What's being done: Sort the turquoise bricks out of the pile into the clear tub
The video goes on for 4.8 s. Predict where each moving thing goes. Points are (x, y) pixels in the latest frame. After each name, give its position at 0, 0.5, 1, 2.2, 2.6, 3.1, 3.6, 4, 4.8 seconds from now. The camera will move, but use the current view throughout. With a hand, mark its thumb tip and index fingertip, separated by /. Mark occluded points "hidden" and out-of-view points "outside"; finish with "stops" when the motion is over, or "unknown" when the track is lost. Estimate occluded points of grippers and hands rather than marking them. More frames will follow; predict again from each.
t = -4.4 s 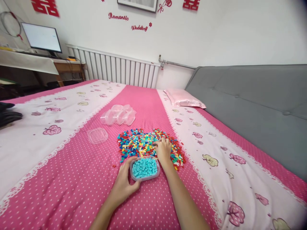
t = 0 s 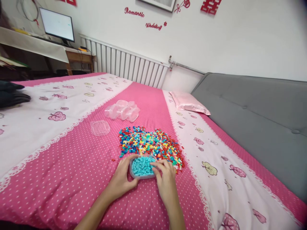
left hand: (135, 175)/(138, 156) (135, 175)/(138, 157) (135, 175)/(138, 157) (134, 136)/(134, 134) (139, 135)/(138, 130) (138, 152)/(140, 155) (141, 165)/(144, 169) (142, 161)/(144, 168) (125, 146)/(133, 143)
right hand: (153, 166)/(149, 165) (155, 167)/(151, 167) (156, 168)/(151, 169) (146, 174)/(157, 155) stops

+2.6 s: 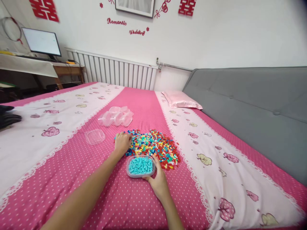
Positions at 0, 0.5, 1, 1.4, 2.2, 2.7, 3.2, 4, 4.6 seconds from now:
left hand: (134, 139)/(132, 135) (132, 155)/(135, 157) (137, 167)/(140, 171) (138, 163)/(141, 169) (120, 151)/(128, 147) (132, 139)/(132, 137) (135, 138)/(134, 134) (143, 167)/(144, 170) (147, 166)/(146, 172)

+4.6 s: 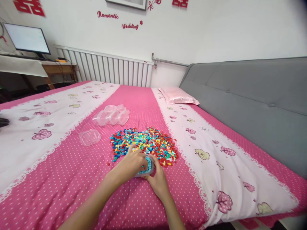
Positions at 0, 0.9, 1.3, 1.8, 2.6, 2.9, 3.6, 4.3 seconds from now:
left hand: (145, 165)/(144, 171) (143, 165)/(144, 172) (140, 159)/(144, 165) (126, 140)/(129, 138) (126, 140)/(126, 139) (125, 141)/(126, 141) stops

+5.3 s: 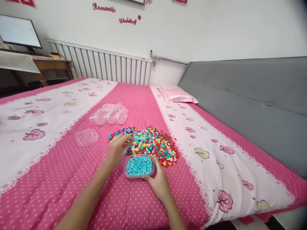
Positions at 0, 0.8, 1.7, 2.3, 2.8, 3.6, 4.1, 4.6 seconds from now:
small turquoise brick: (133, 141) (141, 166) hidden hidden hidden hidden hidden hidden
small turquoise brick: hidden hidden hidden hidden (117, 135) (122, 154) hidden hidden
left hand: (131, 142)/(133, 141) (138, 167)/(143, 166) (120, 142)/(122, 139) (126, 137)/(124, 132) (118, 137)/(118, 133) (123, 155)/(125, 153) (134, 166)/(137, 164) (134, 166)/(139, 163)
right hand: (142, 175)/(150, 155) (142, 175)/(149, 155) (142, 176)/(149, 156) (142, 175)/(149, 155) (142, 175)/(149, 156) (139, 180)/(150, 155) (139, 164)/(137, 163) (142, 166)/(141, 166)

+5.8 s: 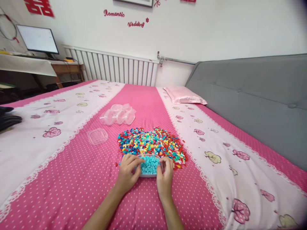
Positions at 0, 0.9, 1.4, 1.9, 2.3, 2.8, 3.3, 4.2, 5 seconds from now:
left hand: (139, 163)/(145, 163) (139, 163)/(145, 163) (139, 163)/(145, 164) (140, 164)/(146, 162) (144, 168)/(147, 168) stops
right hand: (161, 165)/(159, 163) (160, 164)/(158, 162) (161, 163)/(157, 161) (161, 165)/(157, 160) (149, 168)/(146, 165) (149, 168)/(148, 168) (148, 169)/(146, 171) (157, 165)/(156, 164) (160, 167)/(155, 167)

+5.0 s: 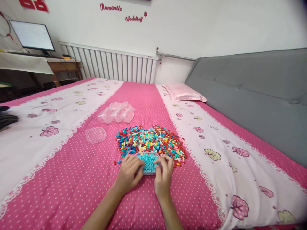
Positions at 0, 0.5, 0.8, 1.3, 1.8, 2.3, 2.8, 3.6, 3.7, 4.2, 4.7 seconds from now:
left hand: (141, 166)/(144, 168) (141, 165)/(144, 168) (142, 166)/(145, 168) (141, 165)/(144, 167) (132, 157)/(136, 159) (130, 139)/(131, 139) (134, 145)/(138, 143) (135, 146)/(137, 145) (135, 145)/(137, 145) (137, 145)/(138, 146) (131, 166)/(132, 165)
right hand: (159, 165)/(154, 165) (162, 163)/(157, 160) (161, 165)/(157, 159) (162, 162)/(158, 159) (161, 162)/(158, 159) (161, 161)/(157, 159) (164, 160)/(157, 160) stops

